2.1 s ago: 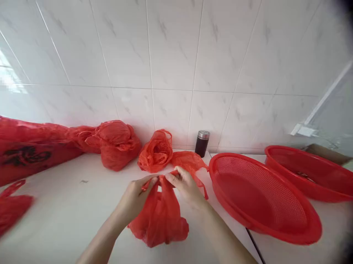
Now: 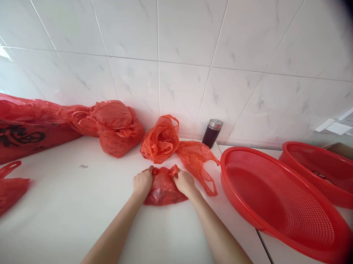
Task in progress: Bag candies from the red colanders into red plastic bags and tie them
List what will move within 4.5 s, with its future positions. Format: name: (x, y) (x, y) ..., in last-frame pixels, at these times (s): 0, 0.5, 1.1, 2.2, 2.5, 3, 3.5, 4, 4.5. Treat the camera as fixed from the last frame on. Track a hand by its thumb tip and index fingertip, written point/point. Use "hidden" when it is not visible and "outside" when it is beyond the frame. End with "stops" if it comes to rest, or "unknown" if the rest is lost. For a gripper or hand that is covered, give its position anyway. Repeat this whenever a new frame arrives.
red plastic bag: (164, 188) (164, 204) (166, 203) (163, 210) (157, 217) (2, 221) outside hidden hidden
red plastic bag: (196, 158) (196, 158) (196, 158) (196, 158) (196, 158) (196, 158) (193, 159) (197, 172) (191, 187)
left hand: (155, 172)/(152, 172) (167, 189)/(167, 178) (164, 187)/(164, 189) (126, 186)/(120, 176) (165, 187)/(163, 193) (29, 185)/(15, 189) (125, 202)/(125, 204) (180, 191)/(182, 194) (171, 173)/(172, 175)
right hand: (173, 174)/(172, 175) (172, 183)/(173, 178) (172, 184)/(172, 180) (185, 172)/(182, 180) (186, 173)/(181, 178) (177, 180)/(176, 181) (194, 182)/(194, 178) (197, 184)/(191, 181) (201, 176)/(194, 174)

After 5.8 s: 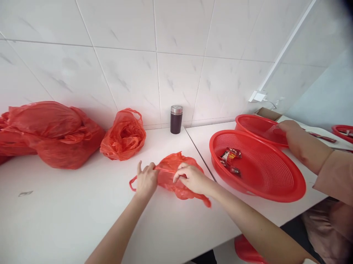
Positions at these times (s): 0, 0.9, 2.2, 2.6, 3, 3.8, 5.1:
red plastic bag: (178, 176) (172, 196) hidden (179, 218) (176, 206) (170, 206) (173, 206)
dark red candy packet: hidden hidden hidden hidden (201, 145) (170, 213) (172, 199)
small dark wrapped candy: hidden hidden hidden hidden (204, 146) (178, 197) hidden
left hand: (152, 173)/(159, 174) (147, 187)/(146, 176) unknown
right hand: (181, 176)/(174, 183) (201, 209)/(180, 201) (210, 159)/(205, 147) (273, 135)/(263, 130) (210, 144)/(210, 142) (193, 192)/(179, 192) (185, 193)/(177, 188)

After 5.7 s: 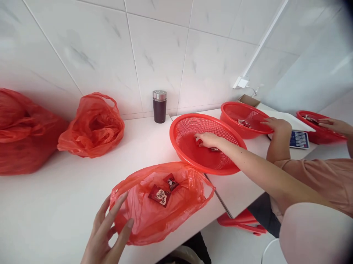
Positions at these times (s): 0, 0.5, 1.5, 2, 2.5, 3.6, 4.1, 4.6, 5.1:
red plastic bag: (159, 202) (163, 202) (166, 194) (163, 186) (153, 193) (152, 196) (130, 205) (60, 220) (74, 220)
red and yellow candy packet: (199, 141) (174, 164) (142, 195) (142, 195) (142, 195) (142, 195) hidden hidden hidden
dark red candy packet with white label: (214, 149) (214, 149) (208, 145) (190, 144) (169, 172) (166, 175) hidden hidden hidden
left hand: (130, 217)/(124, 194) (130, 214)/(125, 190) (145, 210)/(149, 198) (145, 201)/(147, 187) (134, 202)/(132, 186) (117, 221)/(104, 203) outside unknown
right hand: (196, 139)/(195, 137) (177, 169)/(163, 157) (208, 152)/(204, 146) (189, 145)/(182, 132) (174, 175)/(157, 176) (205, 192)/(201, 187) (199, 124)/(193, 118) (136, 108)/(123, 93) (25, 147)/(10, 125)

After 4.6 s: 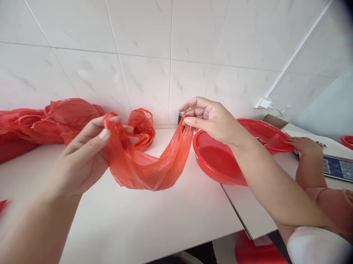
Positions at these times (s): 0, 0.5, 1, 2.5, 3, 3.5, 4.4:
red plastic bag: (150, 169) (149, 175) (133, 170) (150, 176) (147, 185) (148, 178) (148, 176)
right hand: (187, 120)/(182, 112) (138, 134)/(133, 123) (148, 141)/(146, 137) (176, 147)/(173, 148) (152, 168)/(154, 159) (159, 154)/(157, 156) (151, 167)/(154, 164)

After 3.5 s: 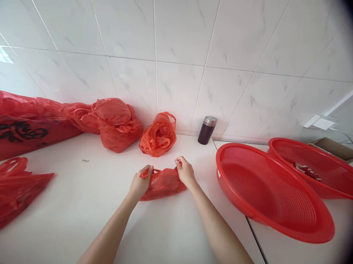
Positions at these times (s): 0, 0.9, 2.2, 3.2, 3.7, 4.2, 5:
red plastic bag: (163, 184) (163, 181) (164, 184) (168, 186) (168, 186) (165, 185) (93, 164)
left hand: (152, 165)/(153, 175) (153, 164)/(154, 171) (157, 169)/(153, 172) (160, 169)/(159, 171) (162, 169)/(165, 169) (134, 167)/(136, 161) (92, 139)/(94, 140)
right hand: (178, 161)/(175, 163) (167, 172)/(170, 170) (172, 172)/(173, 173) (170, 173)/(176, 172) (176, 163)/(183, 166) (178, 159)/(185, 163) (176, 163)/(179, 163)

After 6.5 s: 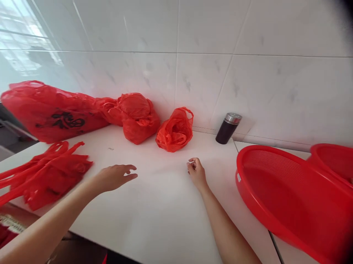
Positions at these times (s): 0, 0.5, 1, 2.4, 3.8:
red colander: (334, 165) (334, 165) (334, 165) (223, 182) (271, 177)
left hand: (137, 173)/(136, 170) (186, 182)/(186, 182) (187, 186)/(186, 180) unknown
right hand: (188, 163)/(189, 162) (251, 248)/(243, 242) (322, 222)/(319, 213) (293, 231)/(293, 227) (181, 127)/(179, 130)

